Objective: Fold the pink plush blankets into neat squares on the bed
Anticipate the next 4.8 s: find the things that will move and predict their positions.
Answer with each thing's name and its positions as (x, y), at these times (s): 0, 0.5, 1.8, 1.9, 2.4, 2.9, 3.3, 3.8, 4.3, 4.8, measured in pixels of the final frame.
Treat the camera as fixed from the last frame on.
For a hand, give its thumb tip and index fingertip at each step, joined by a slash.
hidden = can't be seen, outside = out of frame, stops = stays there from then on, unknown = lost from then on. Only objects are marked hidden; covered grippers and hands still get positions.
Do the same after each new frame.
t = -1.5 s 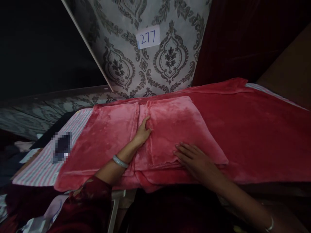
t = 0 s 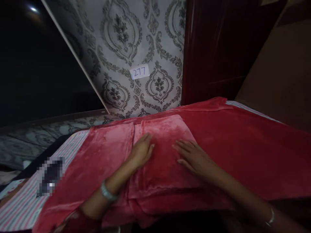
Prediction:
left hand: (151, 146)/(152, 136) (156, 142)/(153, 133) (155, 131)/(151, 125) (155, 130)/(151, 124) (163, 164)/(159, 146) (165, 163)/(160, 145) (165, 182)/(161, 161) (165, 187)/(161, 164) (149, 130)/(149, 123) (155, 135)/(150, 128)
right hand: (178, 162)/(170, 149) (166, 170)/(160, 162) (178, 127)/(181, 120) (174, 132)/(174, 124) (165, 153)/(163, 141) (195, 150)/(194, 139) (167, 178)/(164, 160) (212, 166)/(209, 151) (151, 137)/(149, 128) (165, 131)/(166, 124)

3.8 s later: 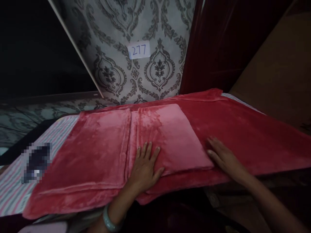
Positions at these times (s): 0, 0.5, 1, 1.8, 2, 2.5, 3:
left hand: (162, 169)/(159, 149) (147, 116)/(147, 109) (152, 122)/(147, 116) (146, 117)/(145, 112) (147, 117)/(145, 112) (146, 116)/(146, 111) (155, 139)/(150, 128)
right hand: (206, 150)/(203, 137) (149, 123)/(147, 115) (162, 119)/(163, 112) (151, 116)/(149, 111) (163, 111)/(164, 107) (176, 112)/(179, 107) (151, 141)/(147, 131)

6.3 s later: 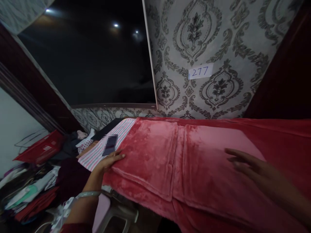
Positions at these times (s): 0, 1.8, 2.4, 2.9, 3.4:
pink plush blanket: (179, 159) (217, 164) (215, 164) (218, 165) (219, 164)
left hand: (127, 155)/(129, 151) (264, 186)/(271, 182) (192, 136)/(183, 131) (193, 137)/(185, 130) unknown
right hand: (235, 162)/(227, 151) (260, 142)/(255, 145) (248, 139)/(246, 132) (271, 157)/(266, 137) (284, 171)/(285, 161)

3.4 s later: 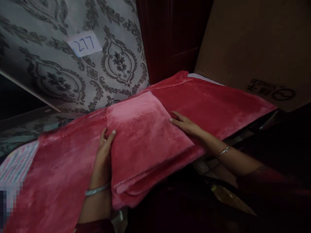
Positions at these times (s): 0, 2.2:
pink plush blanket: (145, 136) (136, 110)
right hand: (167, 119)/(169, 111) (182, 98)/(171, 74)

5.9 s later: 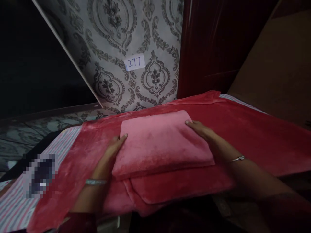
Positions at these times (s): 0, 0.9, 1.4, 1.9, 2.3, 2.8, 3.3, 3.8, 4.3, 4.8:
left hand: (127, 135)/(127, 140) (124, 155)/(120, 161) (124, 152)/(123, 158) (117, 162)/(120, 165) (115, 166)/(118, 168) (116, 162)/(115, 168) (143, 119)/(141, 114) (145, 121)/(141, 119) (143, 121)/(141, 119) (129, 127)/(126, 125)
right hand: (185, 123)/(183, 127) (196, 140)/(195, 136) (196, 134)/(193, 135) unknown

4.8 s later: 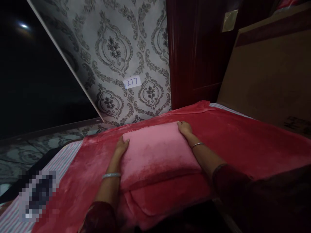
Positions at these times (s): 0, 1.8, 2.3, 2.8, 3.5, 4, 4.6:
pink plush blanket: (156, 153) (158, 162) (157, 161) (156, 163) (151, 160) (151, 152) (152, 156)
left hand: (129, 138)/(126, 137) (110, 144)/(113, 147) (127, 147)/(115, 140) unknown
right hand: (178, 122)/(179, 124) (198, 142)/(195, 141) (181, 141)/(175, 135) (184, 157)/(180, 147) (163, 134)/(163, 126) (170, 140)/(169, 138) (177, 154)/(176, 145)

